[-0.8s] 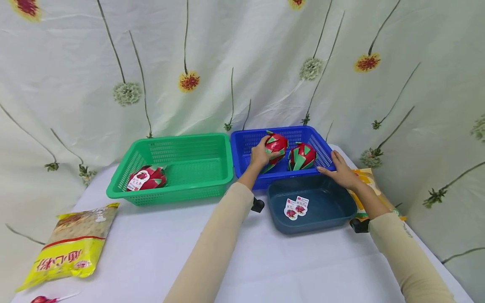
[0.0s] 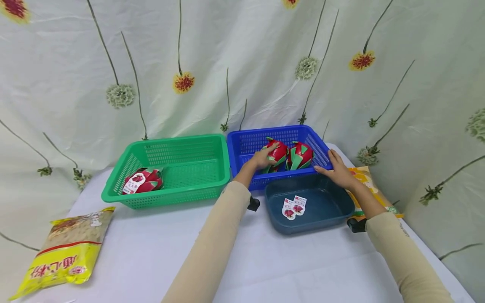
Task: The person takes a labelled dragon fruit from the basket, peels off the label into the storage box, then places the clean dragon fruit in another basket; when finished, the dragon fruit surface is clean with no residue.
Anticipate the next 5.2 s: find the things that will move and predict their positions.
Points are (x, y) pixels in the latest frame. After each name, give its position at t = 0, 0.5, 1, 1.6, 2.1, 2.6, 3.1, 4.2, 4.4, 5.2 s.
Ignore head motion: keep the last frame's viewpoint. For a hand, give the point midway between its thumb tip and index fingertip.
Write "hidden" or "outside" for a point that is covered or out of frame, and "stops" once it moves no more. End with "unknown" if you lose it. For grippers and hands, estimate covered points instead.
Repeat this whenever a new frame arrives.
red dragon fruit with green scales: (145, 183) (145, 183) (145, 183) (145, 183) (145, 183) (145, 183) (145, 183) (153, 180) (165, 178) (167, 178)
white and red fruit label: (134, 183) (134, 183) (134, 183) (134, 183) (134, 183) (134, 183) (134, 183) (147, 181) (163, 178) (170, 175)
left hand: (267, 152) (265, 153) (260, 150) (163, 155) (99, 189) (99, 195) stops
right hand: (312, 158) (312, 157) (313, 157) (313, 158) (292, 167) (197, 174) (145, 160) (137, 173) (152, 170) (155, 171)

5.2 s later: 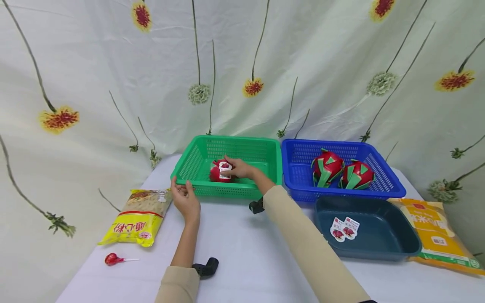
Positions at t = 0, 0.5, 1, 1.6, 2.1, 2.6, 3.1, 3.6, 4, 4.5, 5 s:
red dragon fruit with green scales: (223, 172) (225, 170) (226, 169) (231, 168) (244, 153) (265, 193) (271, 236) (268, 231) (269, 230) (270, 226) (270, 227)
white and red fruit label: (225, 170) (228, 165) (230, 164) (237, 162) (251, 148) (280, 195) (283, 237) (280, 234) (280, 233) (282, 228) (281, 229)
left hand: (172, 178) (173, 178) (173, 178) (173, 178) (173, 177) (173, 177) (174, 176) (174, 176) (177, 174) (258, 206) (263, 224)
right hand: (214, 164) (216, 165) (218, 164) (226, 162) (241, 149) (269, 195) (273, 235) (270, 233) (273, 229) (276, 226) (276, 225)

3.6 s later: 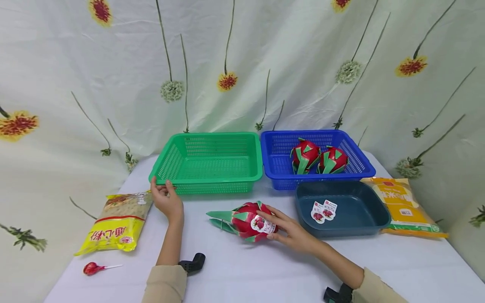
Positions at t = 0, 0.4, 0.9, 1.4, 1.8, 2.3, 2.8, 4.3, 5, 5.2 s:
white and red fruit label: (263, 224) (263, 223) (265, 218) (263, 220) (261, 220) (262, 220) (264, 222) (341, 211) stops
left hand: (151, 178) (154, 174) (240, 199) (246, 217) stops
right hand: (253, 224) (256, 220) (259, 217) (259, 216) (259, 213) (261, 214) (266, 221) (328, 204) (329, 207) (329, 207)

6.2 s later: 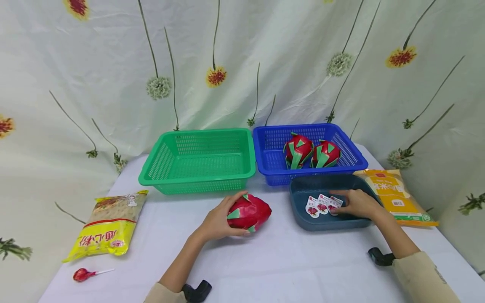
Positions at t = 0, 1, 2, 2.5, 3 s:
red dragon fruit with green scales: (249, 213) (250, 215) (305, 146) (308, 155) (308, 156)
left hand: (239, 211) (242, 212) (298, 142) (299, 152) (299, 152)
right hand: (321, 202) (340, 156) stops

